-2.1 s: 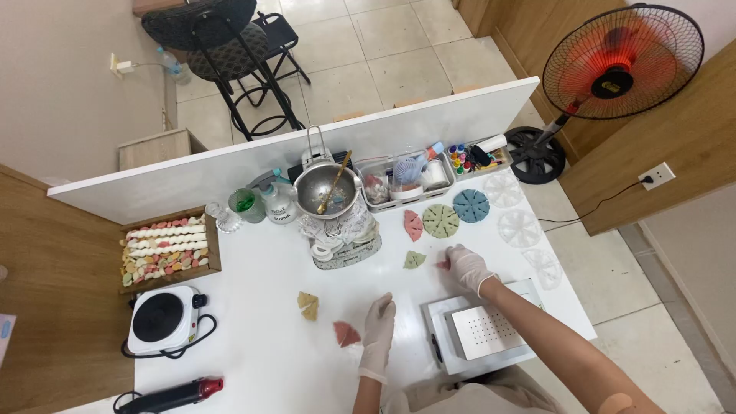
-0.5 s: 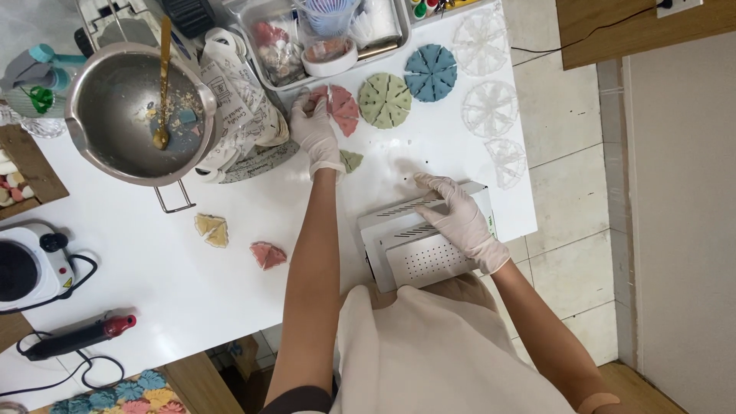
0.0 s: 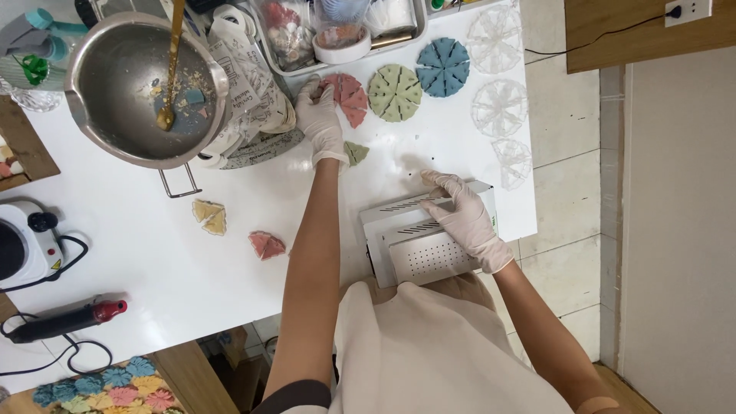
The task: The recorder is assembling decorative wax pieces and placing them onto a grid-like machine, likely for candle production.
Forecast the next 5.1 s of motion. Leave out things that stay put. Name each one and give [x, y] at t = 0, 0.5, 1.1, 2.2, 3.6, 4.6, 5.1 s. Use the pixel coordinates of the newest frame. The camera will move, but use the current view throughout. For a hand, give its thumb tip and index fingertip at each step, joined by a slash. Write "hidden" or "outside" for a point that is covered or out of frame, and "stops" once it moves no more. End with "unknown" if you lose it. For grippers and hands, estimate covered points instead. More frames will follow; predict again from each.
pink wax wedge: [260, 243] [260, 243] [260, 243] [264, 229] [441, 214] [415, 168] [425, 167]
clear plastic wedge mold: hidden hidden hidden hidden [471, 302] [440, 222] [451, 225]
left hand: [330, 85]/[320, 77] [331, 88]/[322, 79] [332, 93]/[319, 83] [265, 261]/[265, 239] [499, 315]/[460, 258] [431, 222]/[424, 193] [447, 232]/[428, 195]
right hand: [423, 208]/[425, 175] [423, 209]/[424, 178] [422, 213]/[423, 181] [428, 259]/[426, 234] [492, 286]/[497, 249] [455, 233]/[462, 193] [464, 237]/[469, 192]

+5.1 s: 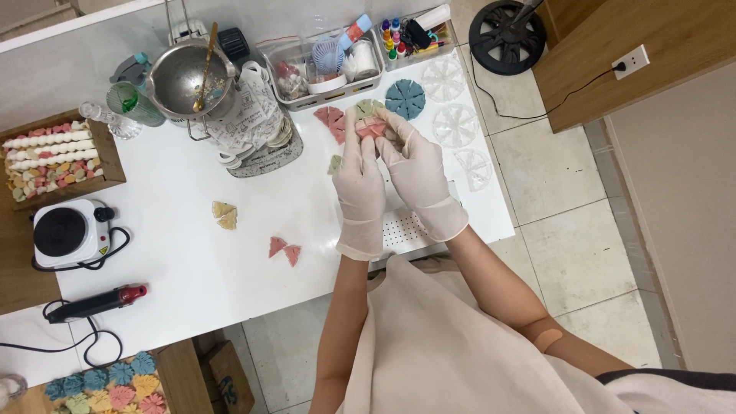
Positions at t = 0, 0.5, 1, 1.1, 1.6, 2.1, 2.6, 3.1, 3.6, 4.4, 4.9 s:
pink wax wedge: [370, 128] [378, 134] [381, 137] [382, 140] [373, 145] [375, 159] [376, 168] [402, 156] [402, 217] [407, 204] [407, 204]
clear plastic wedge mold: [370, 136] hidden hidden hidden hidden [360, 166] [358, 171] [341, 165] [347, 163] [424, 178] [489, 171]
left hand: [368, 141]/[349, 111] [375, 139]/[364, 117] [378, 141]/[371, 122] [370, 140]/[369, 126] [363, 145]/[365, 119] [394, 180]/[375, 129] [397, 195]/[382, 147] [371, 191]/[351, 141] [362, 197]/[351, 151] [403, 201]/[408, 178] [390, 174]/[392, 164]
right hand: [379, 143]/[379, 111] [391, 138]/[384, 132] [393, 134]/[387, 130] [392, 135]/[385, 125] [383, 154]/[388, 147] [388, 154]/[394, 149] [391, 164]/[395, 159] [412, 155]/[414, 156] [403, 213]/[414, 213] [411, 212]/[420, 174] [476, 187]/[486, 180]

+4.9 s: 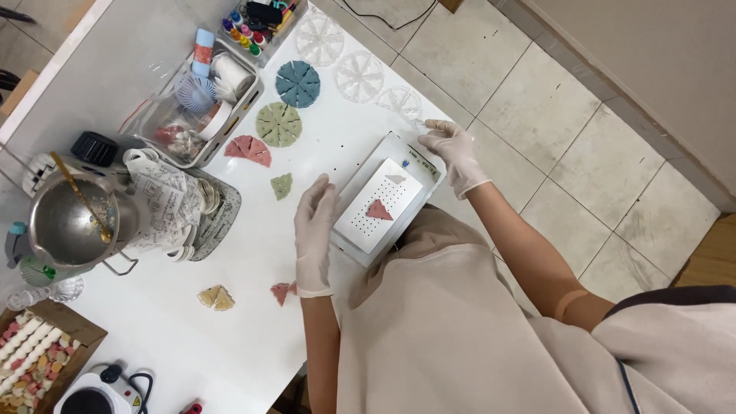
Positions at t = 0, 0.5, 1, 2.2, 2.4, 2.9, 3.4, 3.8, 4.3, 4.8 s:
pink wax wedge: [378, 210] [378, 210] [378, 210] [378, 210] [378, 210] [378, 210] [354, 212] [351, 217] [237, 173] [223, 168]
clear plastic wedge mold: [421, 128] [400, 146] [383, 139] [392, 136] [392, 136] [392, 118] stops
left hand: [333, 193]/[328, 177] [334, 160]/[331, 152] [365, 141]/[369, 141] [380, 146]/[381, 144] [380, 146]/[382, 144] [368, 139]/[369, 134] [305, 208]/[305, 194] [291, 237]/[289, 223] [274, 245]/[272, 233] [261, 191]/[267, 184]
right hand: [419, 139]/[424, 123] [401, 152]/[408, 150] [393, 150]/[391, 152] [396, 154]/[395, 155] [397, 154]/[396, 155] [405, 151]/[402, 153] [359, 227]/[345, 197] [348, 225]/[340, 208] [239, 180]/[231, 173] [234, 174]/[213, 163]

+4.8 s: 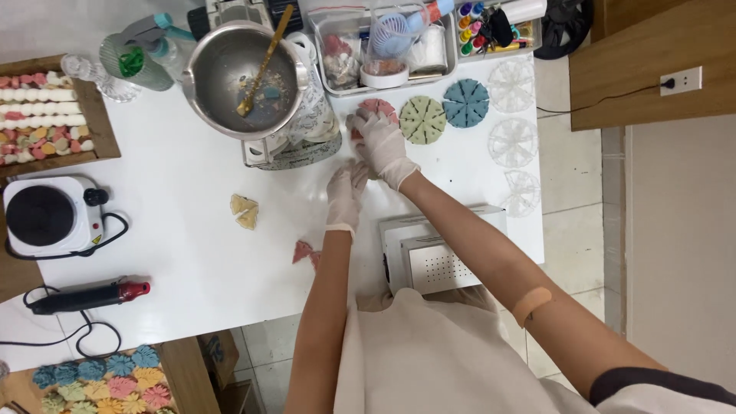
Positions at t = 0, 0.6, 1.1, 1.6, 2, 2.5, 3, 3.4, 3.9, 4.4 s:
pink wax wedge: [357, 132] [355, 125] [353, 115] stops
left hand: [348, 164]/[354, 161] [362, 127]/[351, 129] [359, 121]/[350, 121] [360, 119]/[350, 119] [356, 140]/[344, 131] [313, 253]/[293, 242] [266, 236]/[255, 223] [308, 252]/[305, 236] [296, 279]/[275, 250] [316, 255]/[297, 236]
right hand: [361, 145]/[353, 122] [444, 199]/[443, 182] [441, 202]/[438, 184] [442, 201]/[439, 185] [442, 201]/[439, 185] [432, 213]/[428, 197] [445, 234]/[441, 218] [448, 243]/[448, 232] [434, 246]/[429, 236] [441, 259]/[434, 234]

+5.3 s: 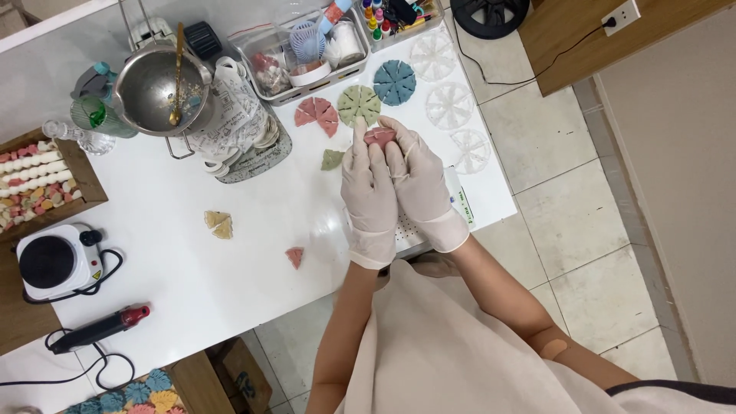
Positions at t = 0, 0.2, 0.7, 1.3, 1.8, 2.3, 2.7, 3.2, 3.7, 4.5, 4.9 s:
pink wax wedge: [378, 137] [375, 137] [370, 130] [370, 132] [376, 130] [379, 140] [379, 143] [385, 150] [383, 150] [378, 138] [381, 138]
clear plastic wedge mold: [378, 140] [375, 140] [372, 134] [372, 138] [379, 151] [377, 149] [375, 153] [377, 158] [375, 158] [381, 152] [380, 153]
left hand: [376, 149]/[360, 121] [372, 148]/[356, 120] [371, 141]/[355, 116] [369, 143]/[347, 114] [365, 140]/[364, 118] [389, 154]/[382, 125] [385, 156]/[378, 131] [393, 165]/[384, 131] [392, 164]/[381, 133] [382, 150]/[369, 123] [383, 148]/[370, 120]
right hand: [388, 146]/[385, 118] [384, 144]/[379, 120] [380, 139]/[378, 108] [382, 134]/[372, 112] [390, 131]/[399, 103] [389, 146]/[392, 135] [390, 143]/[393, 137] [396, 148]/[400, 142] [394, 149]/[399, 143] [394, 137]/[384, 124] [395, 132]/[384, 127]

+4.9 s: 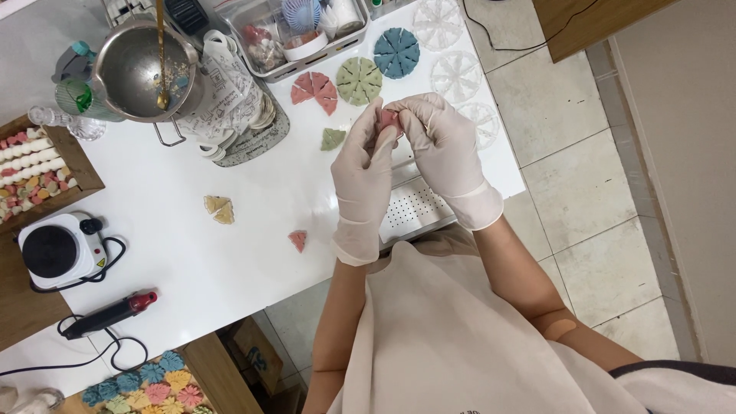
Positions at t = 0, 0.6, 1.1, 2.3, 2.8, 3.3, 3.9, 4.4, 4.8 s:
pink wax wedge: [389, 120] [389, 124] [394, 127] [397, 137] [398, 137] [409, 128] [408, 207] [405, 209] [425, 207]
clear plastic wedge mold: [388, 137] [387, 139] [386, 139] [388, 144] [388, 144] [390, 142] [352, 133] [371, 145] [451, 177]
left hand: [392, 131]/[378, 101] [385, 130]/[379, 102] [396, 141]/[389, 109] [396, 132]/[399, 108] [395, 130]/[398, 109] [384, 126]/[391, 105] [326, 125]/[358, 105] [351, 127]/[379, 115] [437, 153]/[442, 140]
right hand: [404, 115]/[393, 109] [399, 119]/[399, 105] [405, 122]/[406, 116] [407, 121]/[405, 116] [407, 120]/[405, 114] [422, 109]/[425, 114] [407, 207]/[427, 203] [396, 213]/[399, 199] [441, 192]/[449, 164]

